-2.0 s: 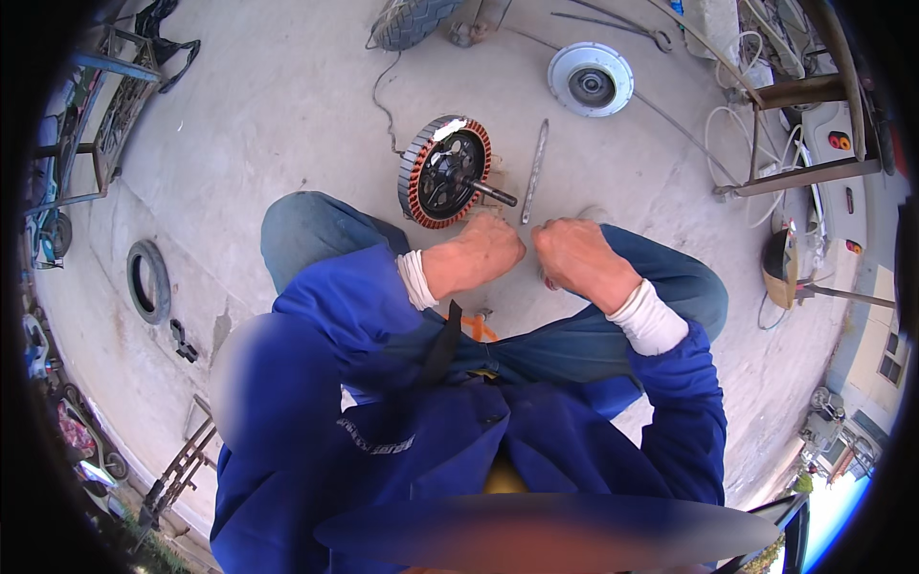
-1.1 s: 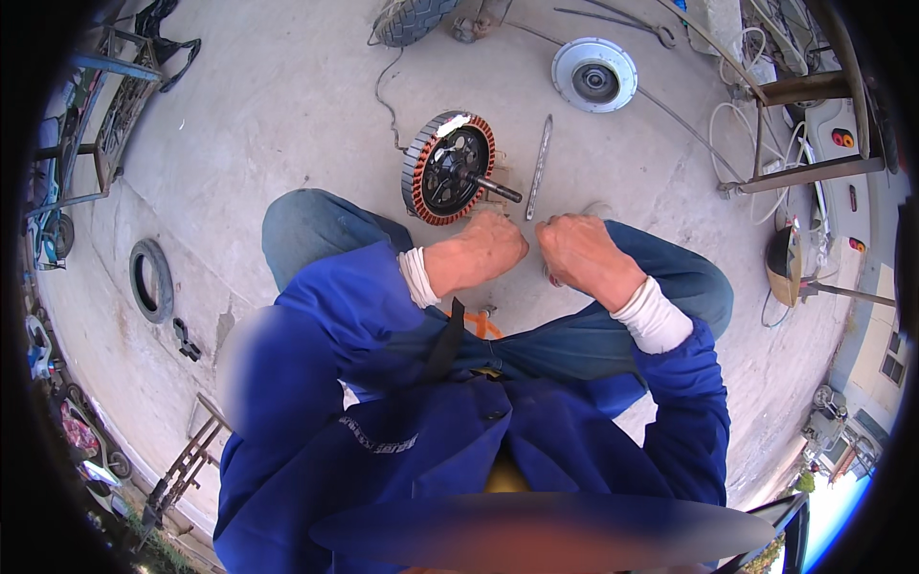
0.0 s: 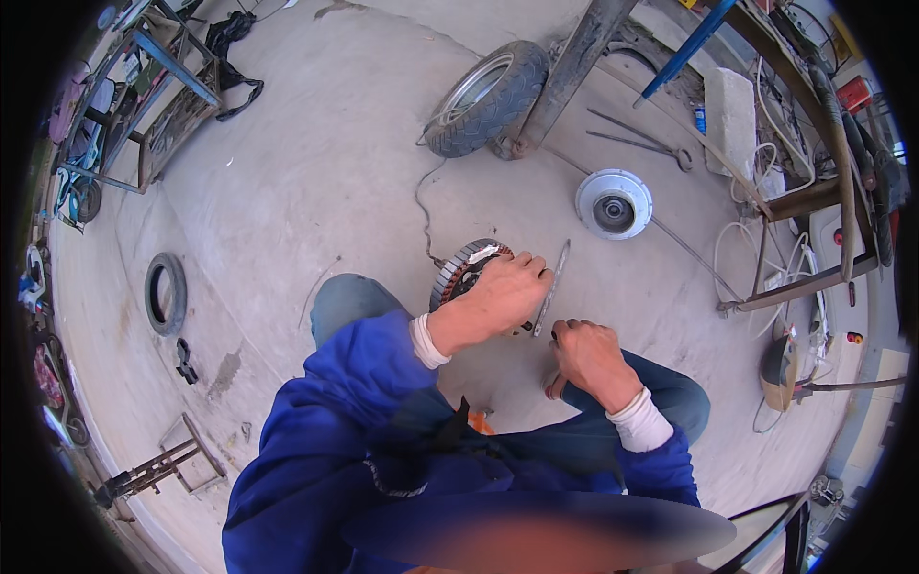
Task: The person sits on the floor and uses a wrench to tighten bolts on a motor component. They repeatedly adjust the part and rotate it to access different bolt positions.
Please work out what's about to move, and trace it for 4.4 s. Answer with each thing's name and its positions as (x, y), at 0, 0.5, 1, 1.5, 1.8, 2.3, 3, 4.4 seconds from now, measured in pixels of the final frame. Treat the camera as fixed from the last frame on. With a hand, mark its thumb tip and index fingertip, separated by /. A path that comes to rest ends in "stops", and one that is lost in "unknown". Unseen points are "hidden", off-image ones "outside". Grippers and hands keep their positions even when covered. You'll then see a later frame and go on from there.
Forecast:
hub motor stator with copper windings and axle: (465, 276) (465, 276) (465, 276) (481, 276) (480, 303) (472, 290) stops
left hand: (527, 292)/(536, 282) (540, 290)/(550, 273) (544, 296)/(551, 272) (533, 269)/(542, 253) (510, 249)/(514, 242) (420, 122)/(416, 111) (436, 106)/(441, 103) (456, 111)/(456, 110)
right hand: (559, 344)/(569, 342) (552, 341)/(560, 323) (538, 337)/(552, 316) (529, 337)/(545, 315) (525, 343)/(540, 328) (510, 329)/(526, 315) (525, 331)/(541, 306) (508, 321)/(522, 304)

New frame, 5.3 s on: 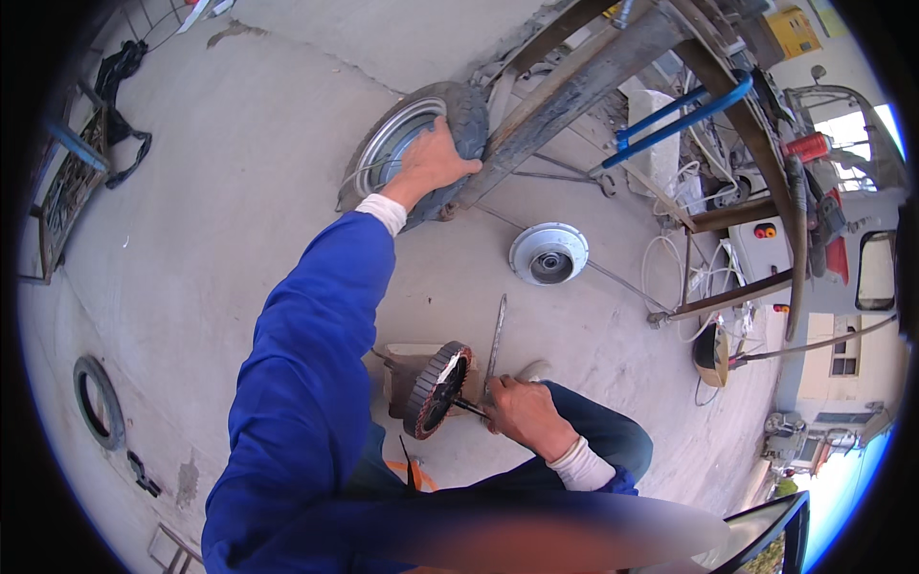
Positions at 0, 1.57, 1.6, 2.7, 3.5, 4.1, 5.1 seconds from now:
hub motor stator with copper windings and axle: (438, 389) (449, 394) (451, 393) (449, 393) (443, 392) (445, 385) (346, 402)
scooter wheel with black tire and silver hub: (414, 151) (368, 223) (374, 224) (447, 225) (441, 206) stops
left hand: (476, 168)/(437, 121) (353, 234)/(379, 168) (358, 242)/(391, 177) (497, 202)/(530, 180) (485, 344)/(520, 309) (420, 408)/(434, 376) (240, 474)/(241, 463)
right hand: (485, 412)/(498, 393) (499, 424)/(511, 407) (497, 427)/(509, 409) (502, 431)/(511, 409) (491, 413)/(505, 399) (469, 428)/(481, 411) (349, 445)/(380, 442)

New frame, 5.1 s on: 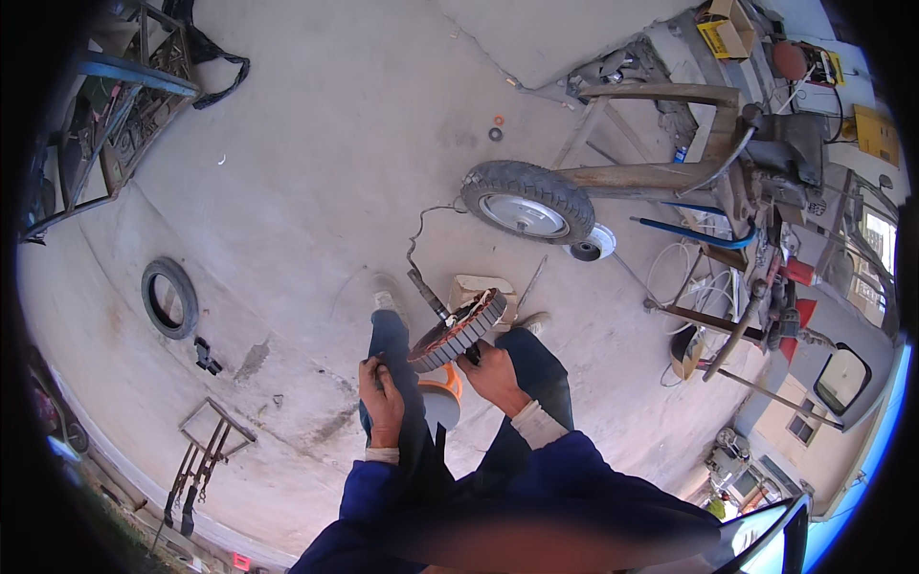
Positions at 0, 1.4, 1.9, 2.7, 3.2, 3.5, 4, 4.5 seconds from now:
hub motor stator with copper windings and axle: (458, 331) (699, 353) (732, 304) (730, 274) (758, 249) (764, 232) (772, 217) (782, 214)
left hand: (380, 368)/(380, 361) (588, 304)/(676, 244) (689, 286)/(719, 264) (720, 296)/(730, 277) (716, 273)/(713, 269) (732, 259)/(720, 241) (754, 259)/(743, 251) (763, 251)/(757, 258)
right hand: (458, 356)/(471, 355) (683, 414)/(675, 415) (750, 369)/(748, 365) (796, 383)/(752, 385) (812, 291)/(790, 289) (822, 260)/(795, 264) (820, 228)/(798, 246) (836, 224)/(811, 256)

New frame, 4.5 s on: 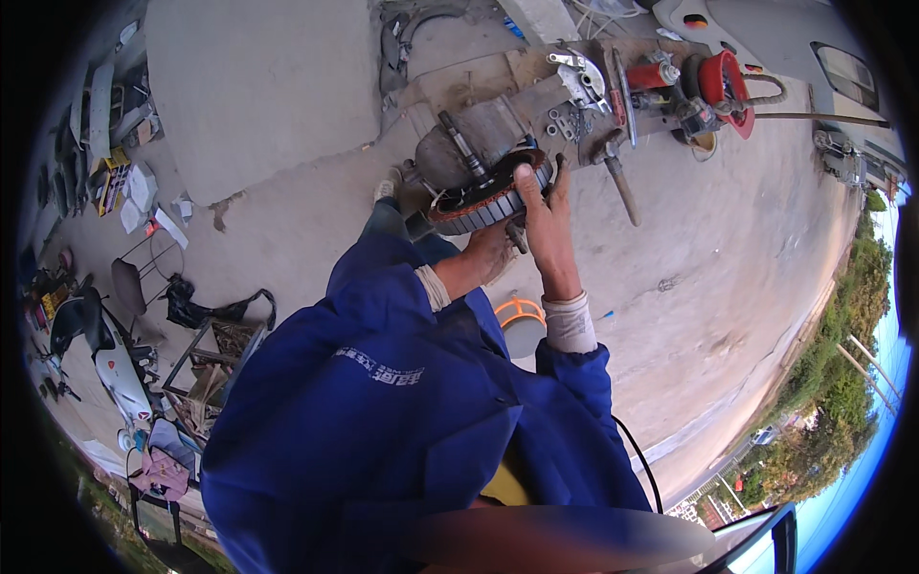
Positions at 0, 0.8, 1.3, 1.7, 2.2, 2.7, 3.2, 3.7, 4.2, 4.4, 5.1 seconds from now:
hub motor stator with copper windings and axle: (488, 194) (490, 192) (485, 189) (478, 178) (470, 170) (471, 174) (484, 186) (491, 191) (496, 192) (498, 191) (504, 209)
metal bench vise handle: (421, 181) (421, 181) (421, 181) (421, 181) (421, 181) (421, 181) (421, 181) (399, 188) (420, 185) (418, 180) (428, 187)
left hand: (513, 207)/(520, 205) (518, 203)/(523, 204) (509, 200)/(515, 197) (493, 195)/(500, 193) (485, 190)/(497, 195) (485, 196)/(494, 197) (438, 239)/(440, 232) (397, 197)/(391, 178) (429, 202)/(432, 194) (418, 181)/(418, 170) (412, 165)/(413, 165)
right hand: (520, 172)/(565, 158) (514, 224)/(535, 200) (508, 224)/(540, 192) (501, 219)/(496, 217) (492, 202)/(486, 201) (493, 198)/(488, 206) (496, 205)/(499, 222) (499, 208)/(498, 222) (504, 210)/(503, 228) (505, 210)/(504, 227) (512, 225)/(511, 244)

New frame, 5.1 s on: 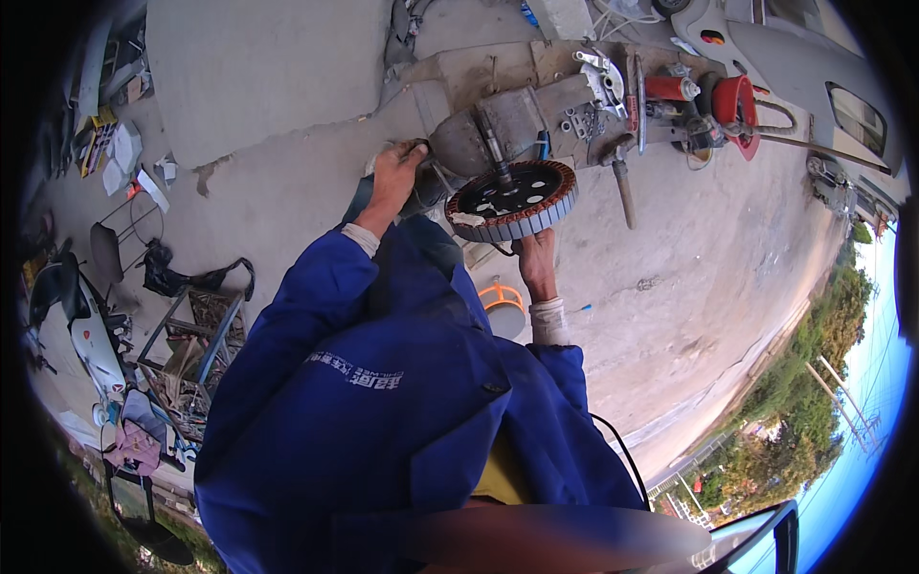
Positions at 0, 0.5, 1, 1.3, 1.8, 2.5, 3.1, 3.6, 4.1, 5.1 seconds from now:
metal bench vise handle: (435, 169) (409, 133) (409, 163) (425, 184) (424, 181) (408, 127) (414, 170) (427, 201) (421, 197) (408, 142)
left hand: (421, 145)/(420, 144) (384, 88)/(387, 98) (400, 156)/(404, 156) (421, 209)/(423, 210) (397, 209)/(407, 191) (390, 100)/(396, 90) (408, 179)/(407, 179) (414, 217)/(427, 229) (398, 207)/(411, 220) (396, 118)/(405, 128)
right hand: (518, 218)/(514, 237) (522, 225)/(518, 240) (529, 224)/(525, 234) (530, 229)/(531, 215) (524, 235)/(522, 224) (514, 220)/(512, 222) stops

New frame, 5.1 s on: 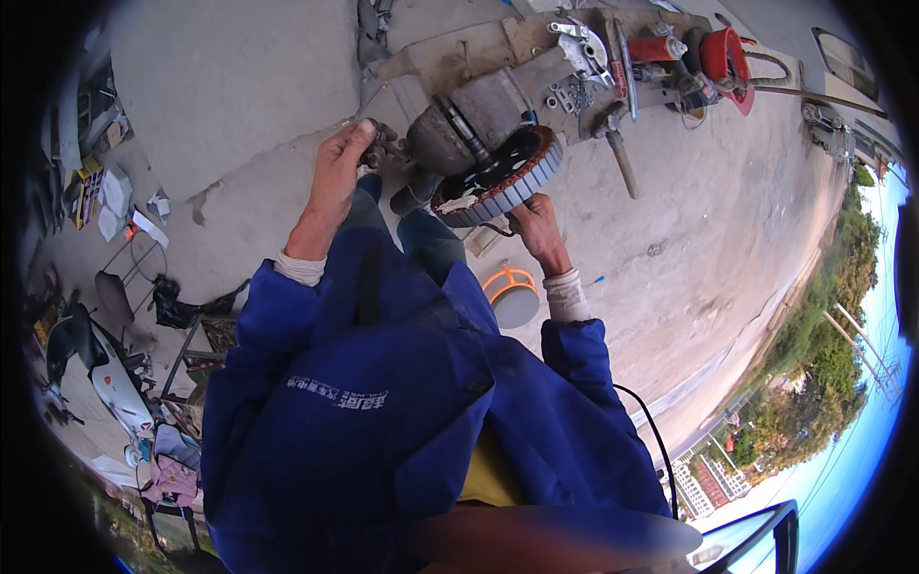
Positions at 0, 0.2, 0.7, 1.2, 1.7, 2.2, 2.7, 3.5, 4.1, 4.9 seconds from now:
metal bench vise handle: (385, 146) (393, 171) (410, 187) (409, 185) (414, 189) (385, 155) (398, 151) (386, 146) (372, 118) (367, 114)
left hand: (371, 123)/(382, 132) (380, 188)/(383, 192) (412, 229)/(412, 220) (425, 232)/(411, 214) (436, 229)/(431, 213) (372, 148)/(382, 156) (390, 130)/(395, 135) (357, 108)/(364, 116) (335, 66)/(340, 80) (336, 64)/(341, 78)

